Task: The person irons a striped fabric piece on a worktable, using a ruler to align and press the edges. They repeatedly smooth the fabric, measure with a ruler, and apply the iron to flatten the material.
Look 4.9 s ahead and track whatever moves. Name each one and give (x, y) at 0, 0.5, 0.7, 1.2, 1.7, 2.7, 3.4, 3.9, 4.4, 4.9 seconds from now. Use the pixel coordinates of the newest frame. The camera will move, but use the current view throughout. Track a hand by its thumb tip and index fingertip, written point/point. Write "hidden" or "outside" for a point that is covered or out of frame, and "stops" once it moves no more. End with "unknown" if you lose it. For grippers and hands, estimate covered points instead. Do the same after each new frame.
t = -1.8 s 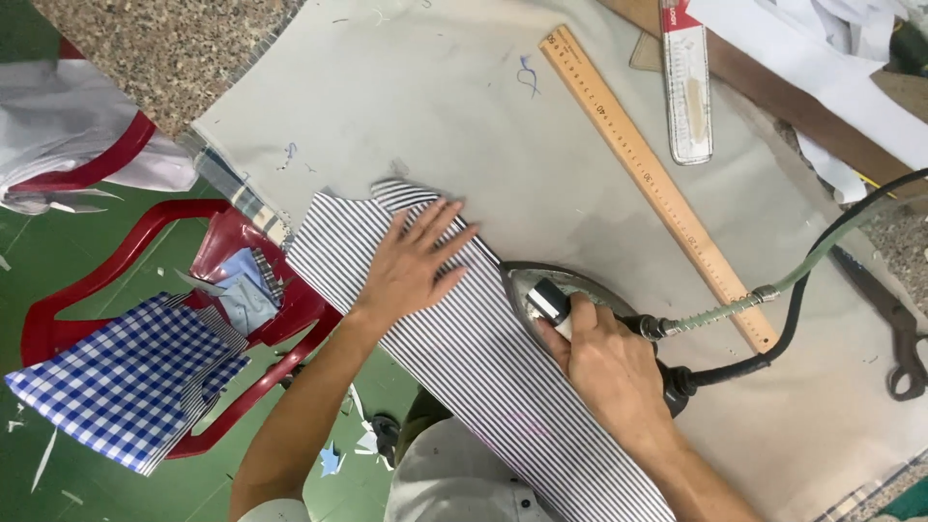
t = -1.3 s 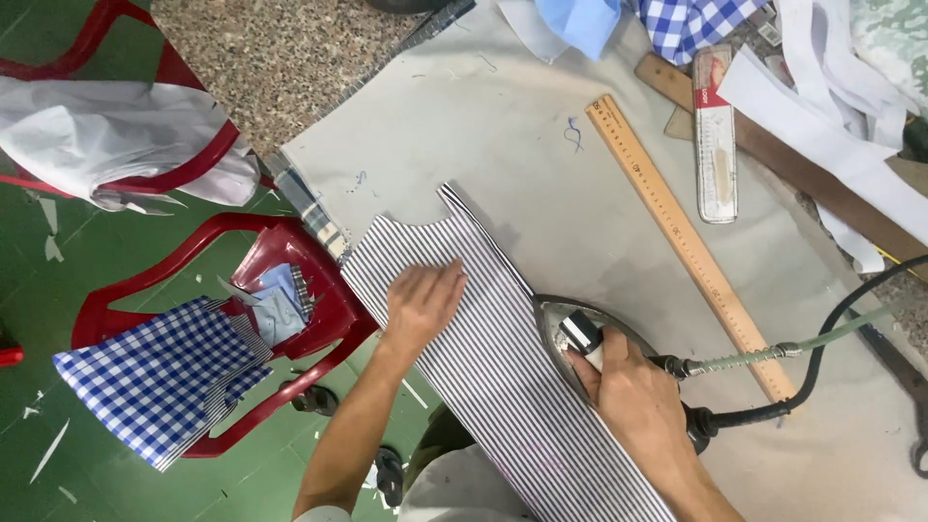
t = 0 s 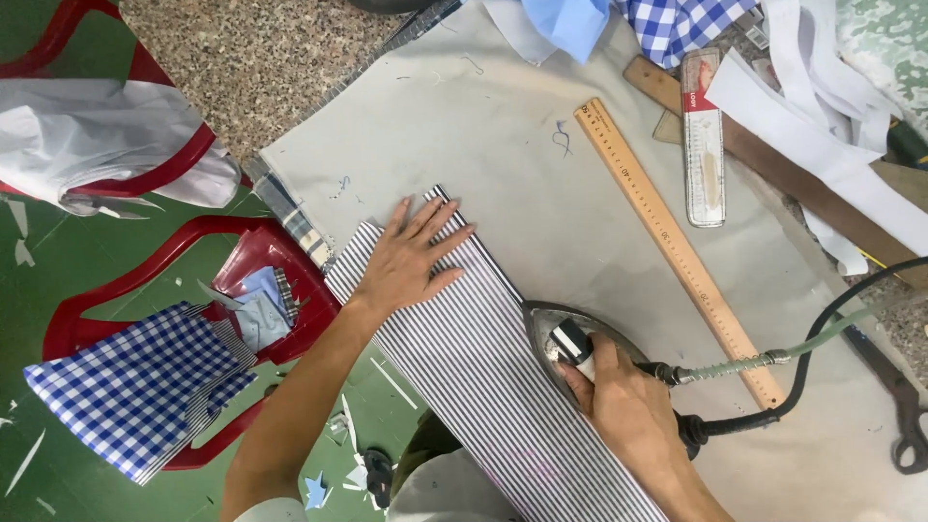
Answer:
steam iron: (603, 368) (560, 306) (558, 305) (561, 308) (561, 308) (535, 271) (537, 271) (487, 210) (486, 217) (497, 234)
left hand: (466, 271)/(474, 225) (451, 241)/(450, 198) (282, 172)/(286, 168) (438, 256)/(422, 243) (464, 272)/(467, 228) (423, 237)/(418, 221) (452, 255)/(455, 212) (415, 235)/(394, 182) (573, 419)/(574, 386) (596, 459)/(602, 432)
right hand: (562, 369)/(598, 339) (517, 305)/(554, 284) (518, 299)/(552, 280) (515, 298)/(553, 280) (515, 298)/(551, 276) (490, 260)/(526, 244) (490, 263)/(528, 253) (442, 196)/(482, 187) (438, 184)/(478, 182) (451, 197)/(488, 198)

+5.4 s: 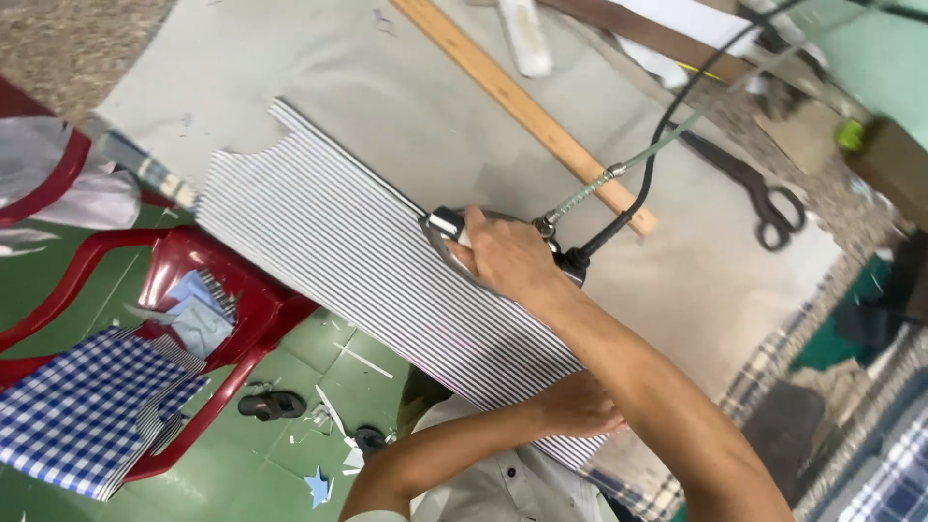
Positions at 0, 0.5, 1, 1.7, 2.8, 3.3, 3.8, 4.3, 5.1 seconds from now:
steam iron: (496, 249) (562, 300) (547, 299) (536, 280) (793, 476) (804, 475) (790, 467) stops
striped fabric piece: (399, 276) (399, 276) (399, 276) (399, 276) (399, 276) (399, 276) (399, 276) (399, 276) (472, 320)
light wooden ruler: (519, 104) (519, 104) (519, 104) (519, 104) (519, 104) (519, 104) (561, 64) (555, 36) (555, 36)
black rectangular block: hidden hidden (399, 299) (289, 115) (658, 392) (634, 363) (483, 58) (478, 30) (478, 30)
left hand: (632, 415)/(630, 402) (644, 457)/(680, 439) (422, 330)/(438, 281) (297, 151)/(333, 113) (651, 424)/(686, 400) (623, 386)/(662, 369) (479, 94)/(509, 52) (346, 138)/(353, 110) (277, 310)/(297, 316)
right hand: (449, 243)/(476, 234) (521, 300)/(547, 291) (508, 293)/(537, 288) (489, 275)/(514, 267) (843, 457)/(842, 475) (777, 514)/(842, 510) (564, 457)/(621, 485) (442, 397)/(487, 421) (305, 267)/(308, 300)

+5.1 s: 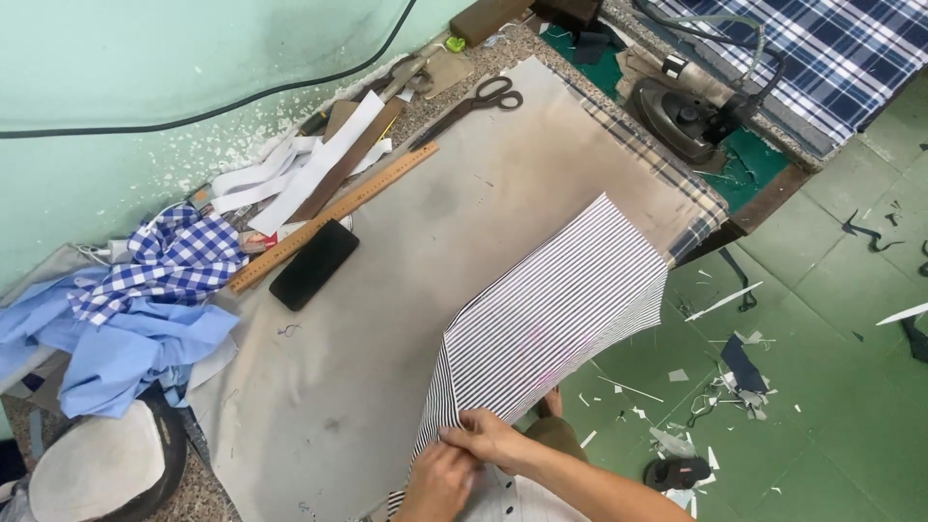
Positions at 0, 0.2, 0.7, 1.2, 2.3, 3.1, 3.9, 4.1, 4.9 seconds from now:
striped fabric piece: (529, 326) (539, 327) (676, 258) (461, 199) (472, 285) (471, 287) (471, 269) (469, 273) (493, 258)
left hand: (469, 474)/(478, 458) (493, 441)/(493, 411) (570, 300)/(543, 295) (240, 305)/(236, 287) (385, 459)/(388, 439) (391, 445)/(387, 446) (544, 319)/(539, 306) (629, 257)/(602, 249) (716, 276)/(694, 255)
right hand: (438, 432)/(464, 439) (492, 416)/(506, 425) (807, 70)/(795, 73) (607, 25)/(594, 14) (632, 258)/(616, 258) (626, 260)/(622, 258) (610, 247)/(609, 225) (610, 253)/(608, 227) (634, 227)/(628, 216)

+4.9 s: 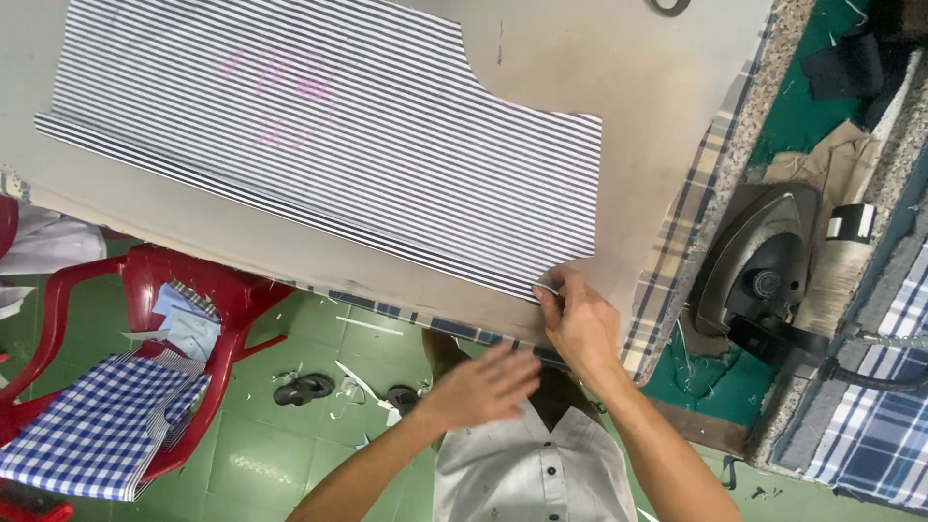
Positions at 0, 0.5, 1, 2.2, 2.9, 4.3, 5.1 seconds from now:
striped fabric piece: (326, 123) (328, 121) (334, 119) (343, 114) (342, 115) (338, 112) (341, 128)
left hand: (526, 412)/(540, 377) (528, 337)/(516, 283) (531, 332)/(517, 278) (528, 330)/(516, 279) (529, 328)/(516, 277) (527, 326)/(516, 277) (474, 295)/(463, 251)
right hand: (538, 291)/(554, 276) (538, 291)/(552, 274) (545, 288)/(556, 272) (546, 291)/(552, 273) (549, 289)/(554, 272) (546, 289)/(549, 274) (506, 340)/(514, 290)

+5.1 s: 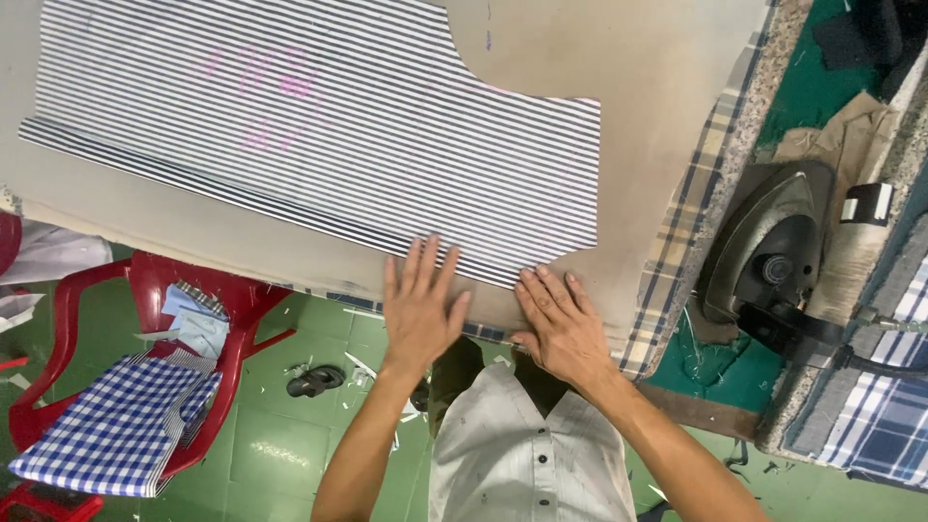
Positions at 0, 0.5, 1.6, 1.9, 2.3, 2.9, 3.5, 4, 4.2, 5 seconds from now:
light wooden ruler: hidden hidden outside outside outside (404, 436) (428, 433) (436, 421) (438, 417) (440, 408)
left hand: (472, 291)/(460, 248) (438, 281)/(422, 237) outside outside (515, 101)/(553, 107) (471, 341)/(457, 319) stops

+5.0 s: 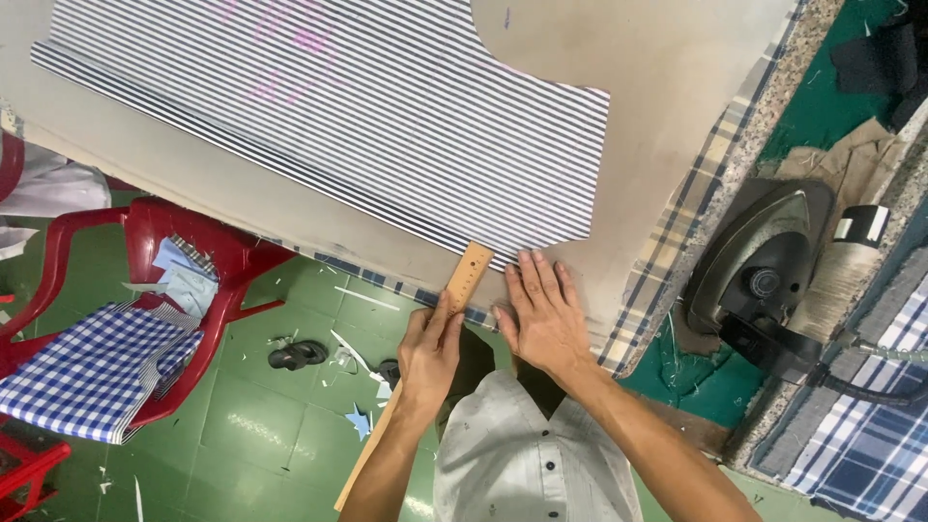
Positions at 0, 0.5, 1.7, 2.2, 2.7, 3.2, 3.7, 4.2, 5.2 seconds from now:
light wooden ruler: (412, 378) (411, 377) (412, 378) (414, 381) (416, 382) (415, 380) (417, 387) (333, 233) outside
left hand: (458, 319)/(446, 294) (462, 316)/(450, 291) (464, 312)/(452, 289) (464, 312)/(452, 289) (465, 314)/(451, 291) (464, 311)/(453, 290) (466, 312)/(455, 292) (456, 192)/(457, 153) (495, 295)/(489, 245)

